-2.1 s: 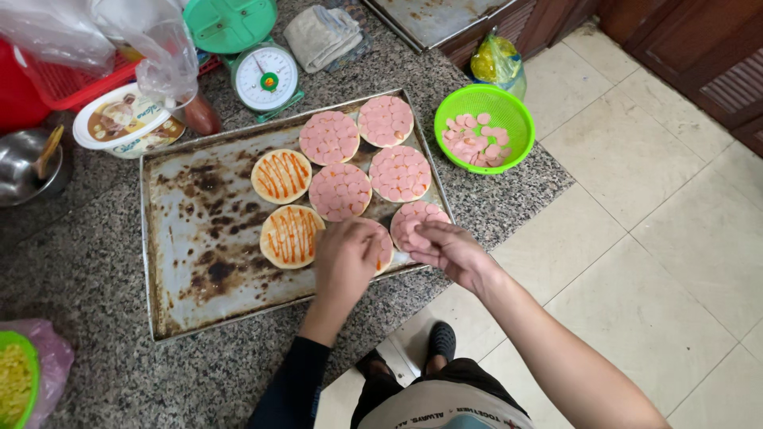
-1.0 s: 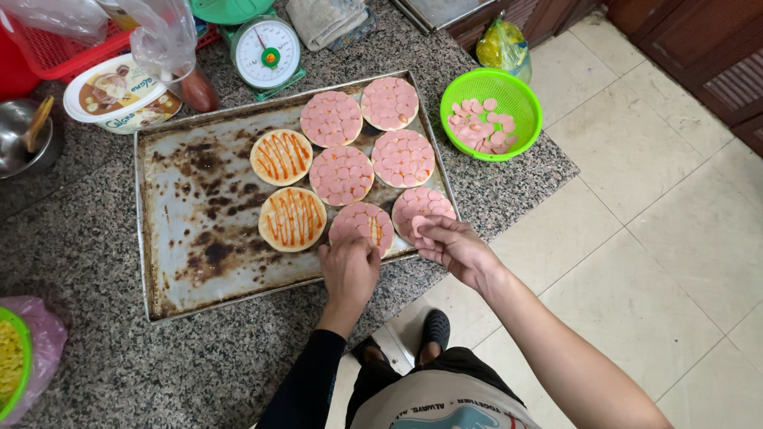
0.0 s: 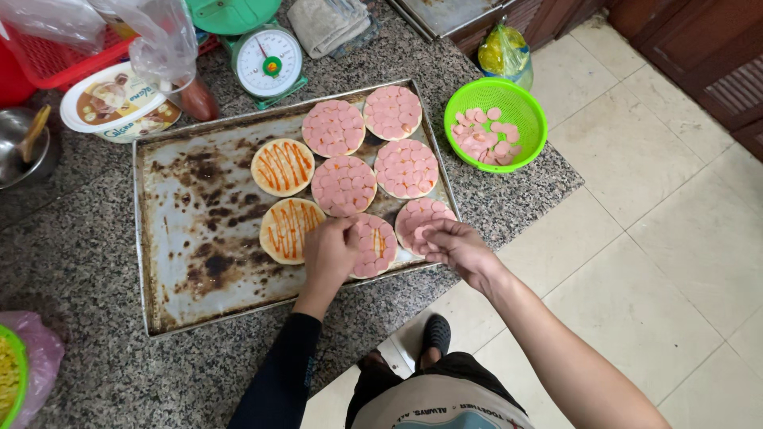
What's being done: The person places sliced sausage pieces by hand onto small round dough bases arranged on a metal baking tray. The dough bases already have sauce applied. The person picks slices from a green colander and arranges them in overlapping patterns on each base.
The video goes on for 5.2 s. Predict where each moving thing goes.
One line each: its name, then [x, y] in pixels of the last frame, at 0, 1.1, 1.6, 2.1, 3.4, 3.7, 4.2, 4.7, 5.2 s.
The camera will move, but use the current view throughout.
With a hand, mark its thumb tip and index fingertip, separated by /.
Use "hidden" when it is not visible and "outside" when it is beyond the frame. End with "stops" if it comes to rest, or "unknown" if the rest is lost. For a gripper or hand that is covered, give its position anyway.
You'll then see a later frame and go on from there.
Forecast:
handful of pink sausage slices: [423, 237] [412, 231] [428, 223] [432, 236] [414, 239] [428, 236] [437, 238] [446, 213] [447, 219]
left hand: [356, 225]/[356, 218] [407, 227]/[394, 227] [366, 231]/[362, 226] [377, 241]/[371, 241] [377, 246]/[367, 246] [380, 254]/[377, 251] [375, 239]/[365, 235] [354, 195]/[362, 155] [444, 212]/[435, 201]
right hand: [427, 233]/[421, 231] [417, 224]/[407, 221] [429, 223]/[421, 222] [436, 234]/[431, 231] [423, 226]/[413, 226] [438, 226]/[422, 228] [457, 223]/[435, 228] [490, 181]/[438, 205] [469, 180]/[433, 203]

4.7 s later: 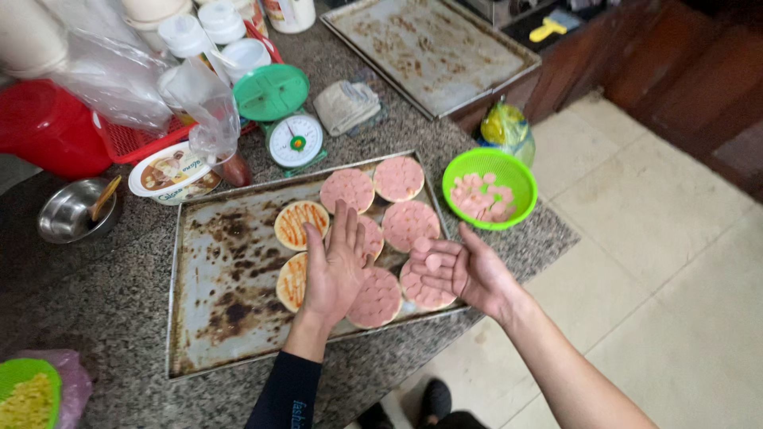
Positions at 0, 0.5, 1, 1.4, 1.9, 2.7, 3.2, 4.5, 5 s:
handful of pink sausage slices: [428, 254] [429, 259] [387, 216] [355, 215] [332, 203] [302, 187] hidden hidden hidden
round pink sausage slice: hidden [411, 246] [310, 223] [279, 220] hidden hidden [300, 206] stops
left hand: [343, 234]/[353, 204] [421, 248]/[414, 240] [299, 220]/[295, 220] [264, 208]/[259, 217] [285, 191]/[284, 195] [288, 183]/[285, 189] [260, 191]/[257, 194] [276, 144]/[274, 127] [393, 142]/[411, 147]
right hand: [464, 224]/[420, 247] [445, 224]/[416, 245] [389, 217]/[379, 206] [354, 213]/[359, 203] [337, 199]/[333, 193] [320, 175]/[310, 179] [317, 183]/[309, 186] [391, 157]/[372, 166] [535, 182]/[530, 179]

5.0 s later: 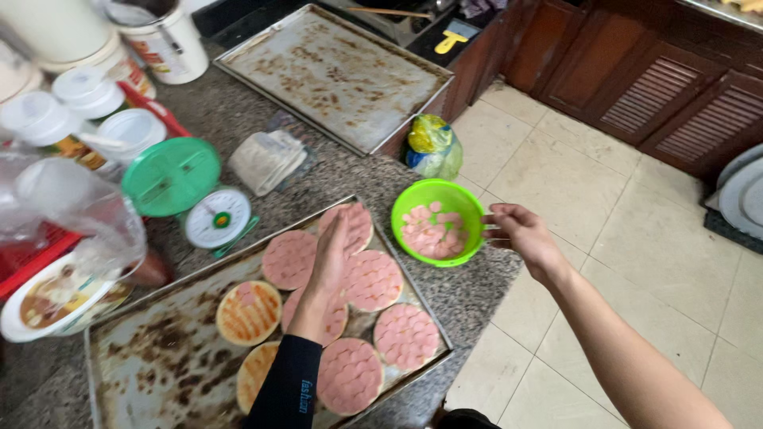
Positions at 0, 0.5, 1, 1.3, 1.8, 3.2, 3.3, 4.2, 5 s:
handful of pink sausage slices: hidden hidden [436, 216] [443, 210] [450, 204] [299, 305] [288, 308] [274, 300] [261, 302]
left hand: [340, 212]/[359, 204] [392, 226]/[388, 221] [398, 228]/[391, 222] [404, 231]/[397, 224] [406, 234]/[400, 227] [273, 322]/[269, 313] [264, 326]/[261, 319] [220, 318]/[217, 324] [235, 318]/[235, 312]
right hand: [499, 214]/[492, 209] [444, 238]/[443, 219] [444, 225]/[447, 210] [450, 214]/[445, 207] [451, 211]/[443, 208] [308, 291]/[299, 300] [298, 293]/[286, 305] [281, 297]/[276, 294] [269, 287]/[261, 305]

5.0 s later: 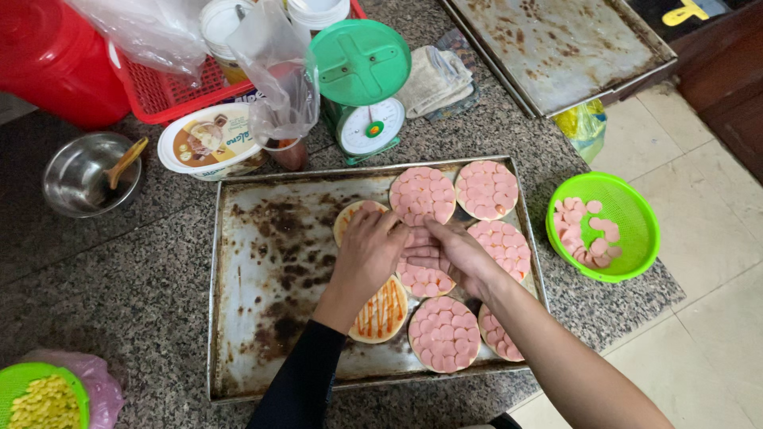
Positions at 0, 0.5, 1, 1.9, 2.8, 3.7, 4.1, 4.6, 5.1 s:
handful of pink sausage slices: hidden hidden hidden hidden hidden hidden hidden [622, 219] [553, 244]
left hand: [399, 238]/[401, 231] [347, 233]/[343, 235] [366, 241]/[358, 241] [363, 243]/[358, 245] [374, 246]/[361, 252] [585, 223]/[576, 218] [575, 228]/[568, 217] [580, 230]/[574, 220] [568, 252]/[565, 234]
right hand: [428, 220]/[411, 233] [432, 230]/[424, 228] [427, 240]/[424, 233] [412, 237]/[398, 245] [440, 237]/[422, 244] [620, 234]/[614, 226] [598, 239]/[604, 221] [624, 218]/[619, 210] [569, 243]/[551, 231]

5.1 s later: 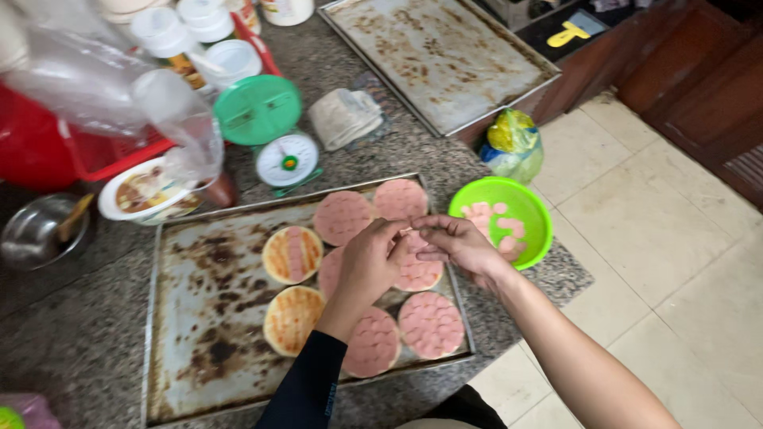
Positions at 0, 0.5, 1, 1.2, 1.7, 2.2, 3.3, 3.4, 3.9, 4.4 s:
handful of pink sausage slices: [416, 236] [338, 250] [316, 238] [315, 237] [308, 238] [285, 238] [292, 236] [286, 234] hidden hidden
left hand: [409, 239]/[408, 224] [272, 245]/[268, 244] [248, 231]/[246, 234] [255, 230]/[251, 234] [260, 228]/[253, 234] [261, 232]/[261, 223] [246, 235]/[237, 240] [238, 230]/[232, 237] [246, 245]/[245, 245] [241, 247]/[238, 250]
right hand: [426, 233]/[414, 226] [346, 247]/[338, 241] [320, 238]/[317, 232] [320, 239]/[317, 234] [314, 236]/[312, 234] [291, 230]/[288, 230] [299, 228]/[295, 232] [296, 225]/[288, 232] [273, 233]/[263, 246] [295, 229]/[287, 239]

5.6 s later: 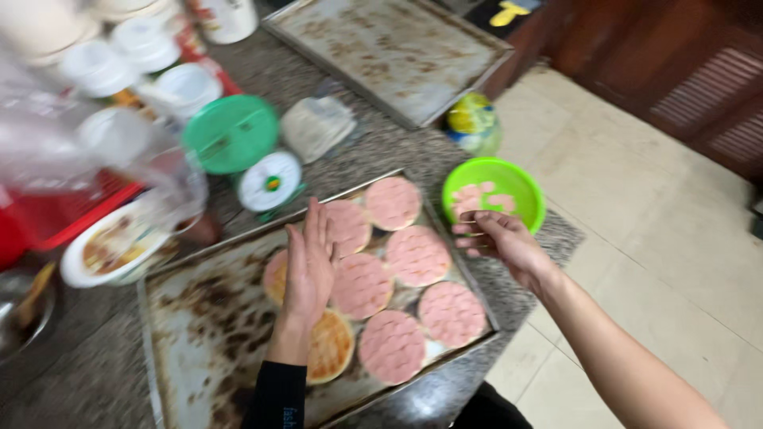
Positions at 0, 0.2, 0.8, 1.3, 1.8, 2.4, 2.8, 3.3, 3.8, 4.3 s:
handful of pink sausage slices: hidden hidden hidden [493, 195] [465, 210] [361, 276] [317, 288] [314, 287] [301, 290] [316, 290]
round pink sausage slice: hidden hidden hidden hidden hidden [326, 281] [249, 308] [260, 297] stops
left hand: [287, 230]/[314, 200] [380, 207]/[397, 187] [449, 190]/[450, 188] [461, 195]/[453, 195] [448, 215]/[443, 201] [321, 285]/[316, 288] [247, 307]/[246, 312] [258, 298]/[253, 306] [271, 295]/[271, 292] [244, 306]/[244, 315]
right hand: [482, 215]/[465, 220] [527, 204]/[518, 206] [489, 221]/[478, 197] [492, 203]/[488, 197] [479, 202]/[459, 200] [368, 268]/[353, 264] [322, 282]/[319, 280] [319, 280]/[316, 280] [308, 284]/[304, 283] [315, 284]/[310, 282]

